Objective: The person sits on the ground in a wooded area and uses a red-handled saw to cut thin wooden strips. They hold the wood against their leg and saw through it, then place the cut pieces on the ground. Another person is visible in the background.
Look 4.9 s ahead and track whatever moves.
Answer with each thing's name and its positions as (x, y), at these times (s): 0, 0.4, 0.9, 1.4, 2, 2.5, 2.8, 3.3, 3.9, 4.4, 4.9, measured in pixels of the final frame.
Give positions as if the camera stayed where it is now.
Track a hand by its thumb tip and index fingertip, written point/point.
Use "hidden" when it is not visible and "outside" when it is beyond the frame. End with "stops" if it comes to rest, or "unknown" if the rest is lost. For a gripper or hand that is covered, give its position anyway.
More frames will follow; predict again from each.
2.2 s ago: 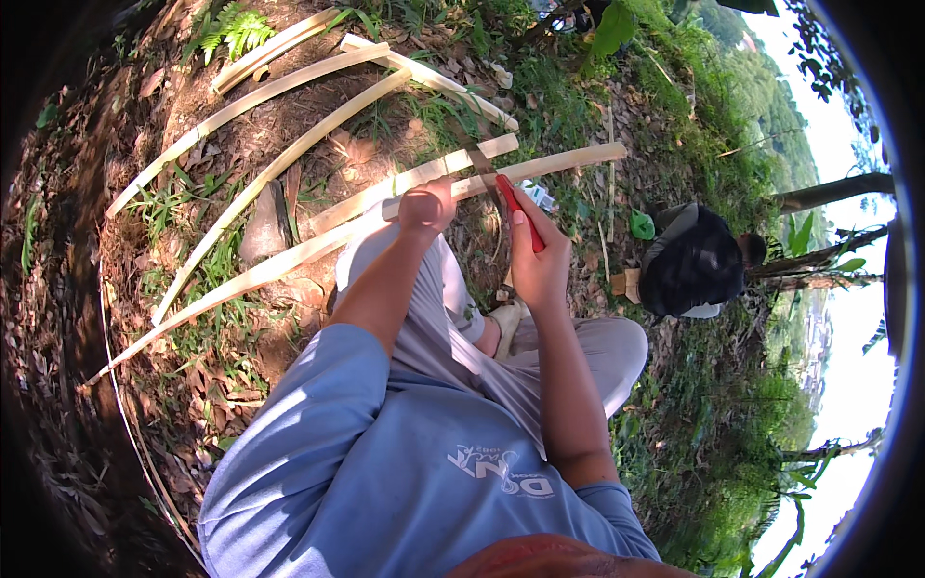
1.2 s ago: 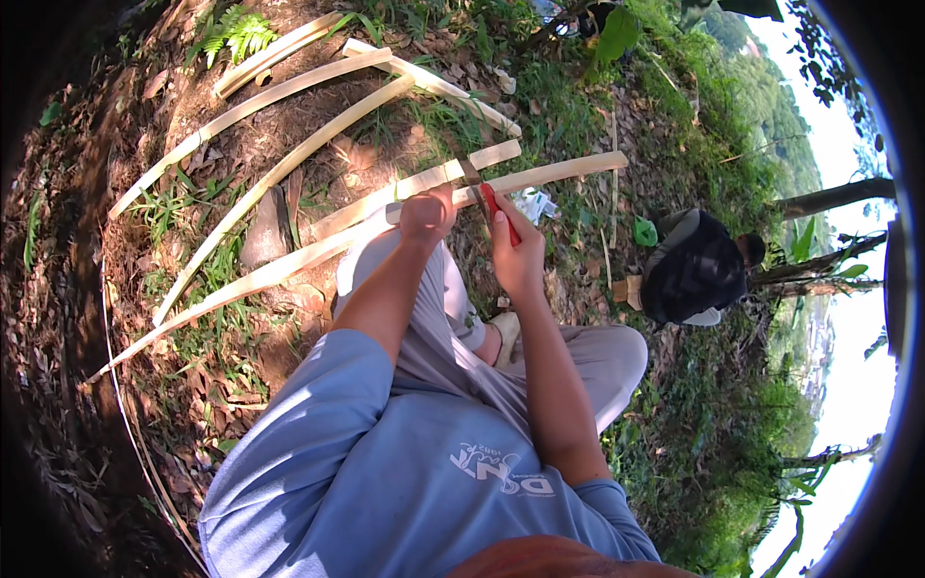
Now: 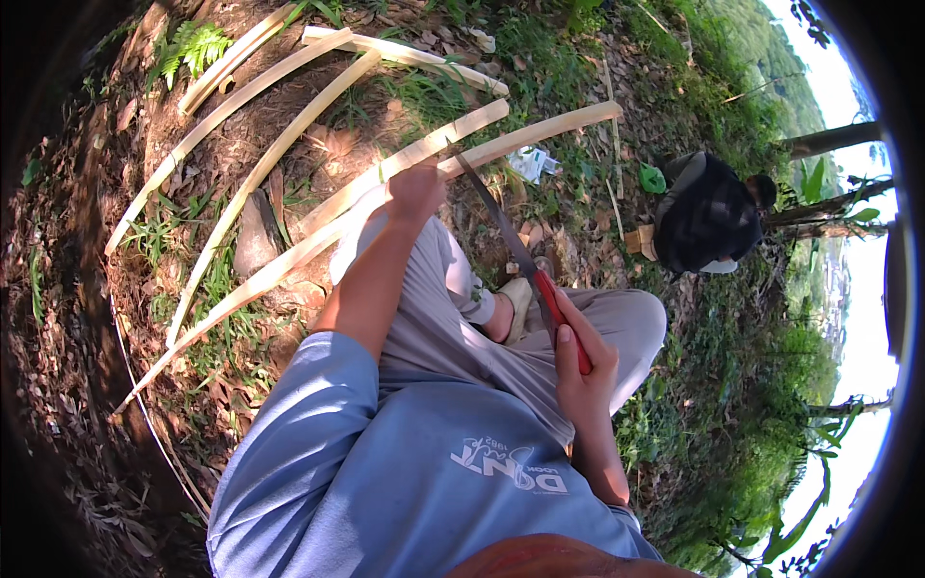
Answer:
red-handled hand saw: (529, 269) (468, 158) (516, 261) (527, 246) (494, 235) (511, 242) (516, 240) (449, 147) (460, 164) (534, 290) (544, 280)
long wooden strip: (301, 251) (286, 262) (290, 261) (289, 260) (281, 267) (287, 268) (285, 268) (277, 271) (283, 262) stops
left hand: (439, 176)/(430, 171) (438, 182)/(430, 176) (433, 183)/(426, 181) (425, 176)/(421, 172) (426, 179)/(422, 183) (446, 181)/(431, 190) stops
right hand: (562, 330)/(559, 297) (492, 189)/(489, 166) (547, 316)/(545, 287) (564, 295)/(563, 263) (517, 280)/(514, 252) (546, 299)/(544, 264) (556, 288)/(551, 257) (479, 182)/(476, 161) (498, 208)/(493, 182) (574, 358)/(571, 322) (587, 337)/(583, 301)

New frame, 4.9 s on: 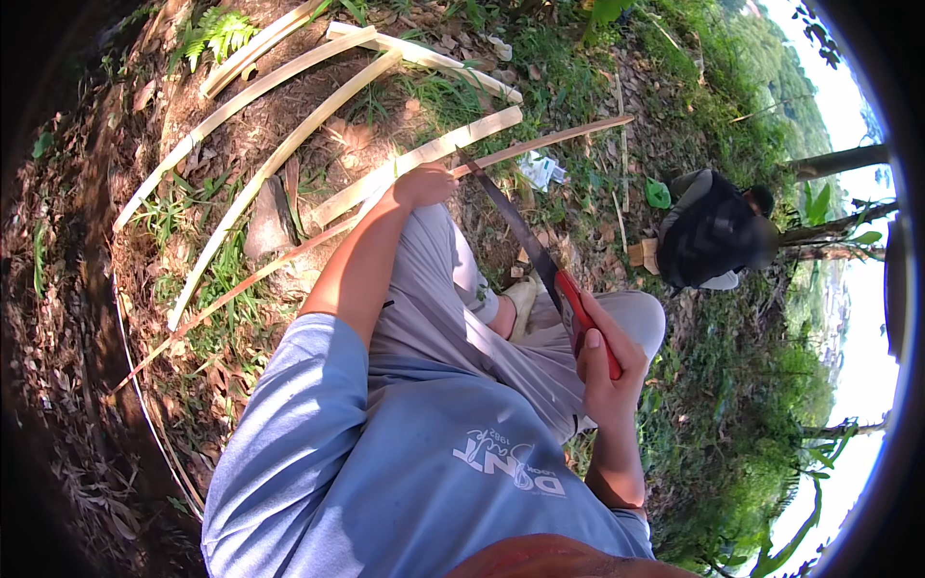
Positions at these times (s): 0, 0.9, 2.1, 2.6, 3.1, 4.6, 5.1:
red-handled hand saw: (551, 275) (474, 162) (514, 273) (472, 169) (505, 246) (530, 274) (482, 188)
right hand: (591, 331)/(588, 297) (496, 197)/(494, 173) (541, 330)/(540, 296) (495, 206)/(495, 183) (530, 298)/(530, 265) (550, 337)/(552, 304) (494, 228)/(496, 200)

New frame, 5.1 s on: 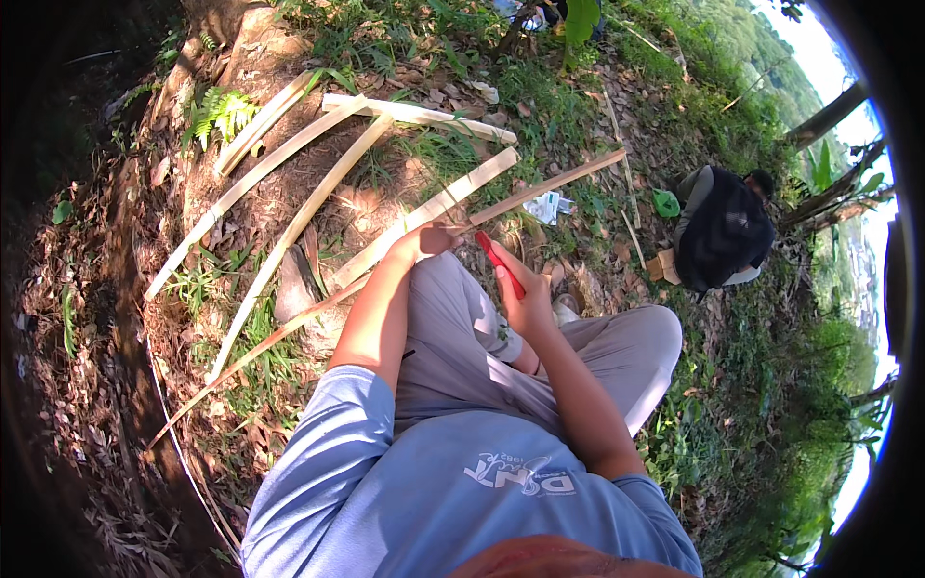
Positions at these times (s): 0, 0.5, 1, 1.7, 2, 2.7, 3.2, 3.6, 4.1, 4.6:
red-handled hand saw: (480, 236) (528, 297) (506, 274) (546, 343) (479, 237) (459, 211) (511, 289) (526, 327) (479, 233) (471, 224)
long wooden strip: (309, 315) (307, 323) (320, 328) (323, 322) (323, 323) (318, 328) (326, 322) (323, 327) (324, 329) (312, 336)
left hand: (461, 240)/(455, 233) (454, 245)/(453, 246) (453, 244)/(445, 241) (449, 242)/(443, 245) (452, 242)/(448, 244) (471, 248)/(453, 258) (455, 234)/(450, 234) (458, 234)/(448, 234) (455, 241)/(446, 238) (466, 249)/(454, 257)
right hand: (496, 271)/(495, 245) (567, 348)/(561, 317) (535, 308)/(530, 281) (577, 400)/(573, 369) (504, 274)/(501, 250) (480, 236)/(478, 216) (532, 331)/(529, 301) (563, 388)/(559, 350) (502, 265)/(500, 241) (495, 263)/(492, 237)

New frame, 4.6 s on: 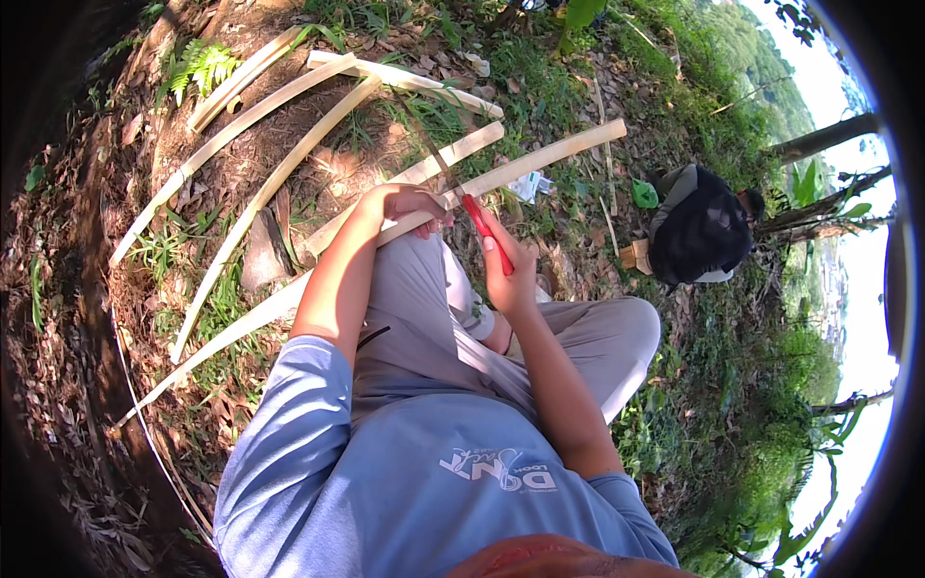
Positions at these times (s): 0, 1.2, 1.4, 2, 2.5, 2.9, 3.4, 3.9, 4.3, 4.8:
red-handled hand saw: (465, 197) (507, 279) (463, 201) (482, 226) (507, 271) (447, 180) (521, 321) (441, 185) (515, 315) (459, 208)
long wooden strip: (285, 301) (297, 295) (299, 289) (295, 285) (295, 292) (291, 290) (291, 290) (280, 292) (264, 299) (273, 293)
left hand: (453, 222)/(438, 229) (447, 219)/(430, 223) (454, 224)/(435, 223) (446, 208)/(430, 216) (437, 216)/(430, 219) (439, 218)/(428, 219) (440, 212)/(424, 214) (435, 215)/(435, 209) (436, 217)/(418, 221) (427, 213)/(425, 209)
right hand: (486, 239)/(485, 213) (534, 330)/(534, 294) (488, 246)/(487, 220) (504, 272)/(502, 246) (536, 324)/(531, 291) (464, 217)/(465, 192) (544, 380)/(544, 346) (454, 219)/(456, 193) (520, 371)/(527, 332) (464, 243)/(468, 209)

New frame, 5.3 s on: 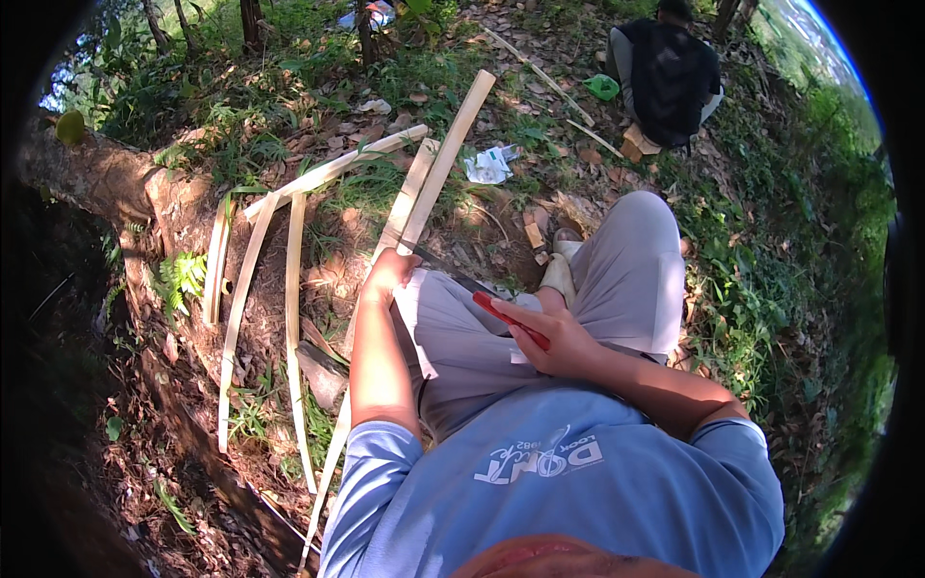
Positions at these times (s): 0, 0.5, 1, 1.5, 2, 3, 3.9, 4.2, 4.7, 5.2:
red-handled hand saw: (477, 295) (408, 241) (516, 227) (555, 144) (551, 159) (556, 167) (560, 164) (553, 167) (552, 172) (542, 168)
long wooden strip: (345, 416) (360, 378) (358, 381) (351, 382) (355, 391) (355, 391) (355, 391) (355, 391) (351, 402) (357, 378)
short wooden strip piece: hidden hidden (472, 169) (472, 169) (477, 160) (486, 174) (456, 263) (378, 237) (399, 272) (396, 258)
left hand: (422, 258)/(414, 270) (424, 249)/(415, 256) (416, 253)/(407, 259) (416, 235)/(394, 227) (497, 194)/(490, 181) (494, 208)/(487, 202) (450, 343)/(442, 306) (368, 345)/(356, 315) (378, 373)/(355, 344) (410, 281)/(381, 250)
right hand: (516, 331)/(496, 298) (431, 260)/(418, 239) (562, 251)/(548, 225) (560, 136)/(562, 138) (550, 150)/(553, 154) (565, 145)/(559, 148) (567, 136)/(562, 139) (558, 142)/(553, 148) (556, 153)/(553, 154) (544, 158)/(546, 154)

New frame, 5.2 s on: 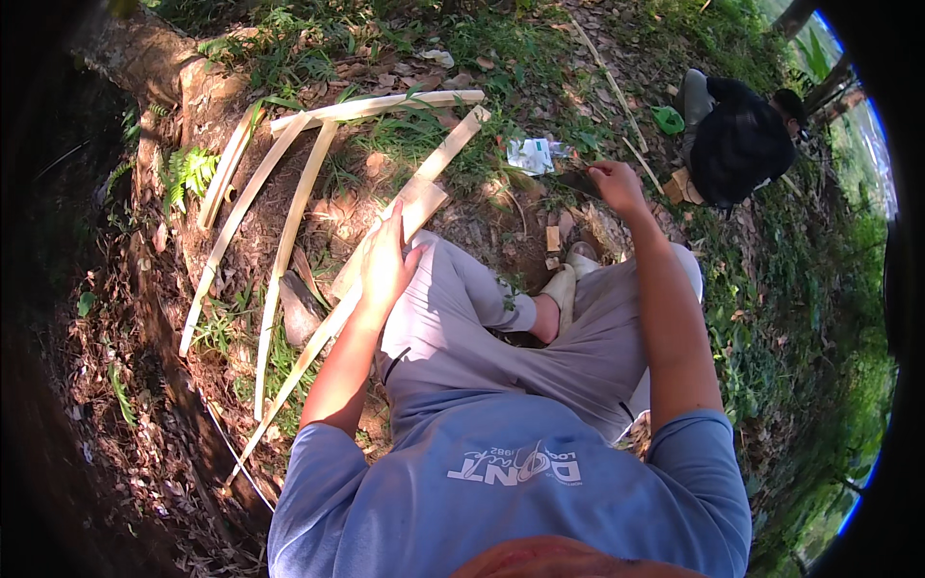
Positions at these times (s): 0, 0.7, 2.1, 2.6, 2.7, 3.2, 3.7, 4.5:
red-handled hand saw: (585, 179) (582, 174) (589, 188) (550, 180) (549, 187) (557, 193) (545, 187) (614, 175)
long wooden strip: (332, 324) (305, 346) (411, 243) (492, 160) (492, 163) (390, 281) (386, 306) (369, 326)
short wooden strip piece: (409, 220) (398, 230) (540, 137) (534, 138) (534, 140) (506, 175) (499, 186) (569, 170)
left hand: (416, 248)/(396, 208) (392, 247)/(393, 233) (543, 155)/(524, 139) (527, 160)/(512, 147) (531, 164)/(514, 149) (409, 185)/(396, 186) (380, 318)/(359, 311) (460, 272)/(431, 252)
right hand: (592, 171)/(594, 167) (590, 167)/(591, 169) (581, 147)/(564, 152) (532, 132)/(531, 160) (526, 134)/(529, 164) (537, 133)/(555, 156) (544, 133)/(555, 152) (627, 118)/(630, 134)

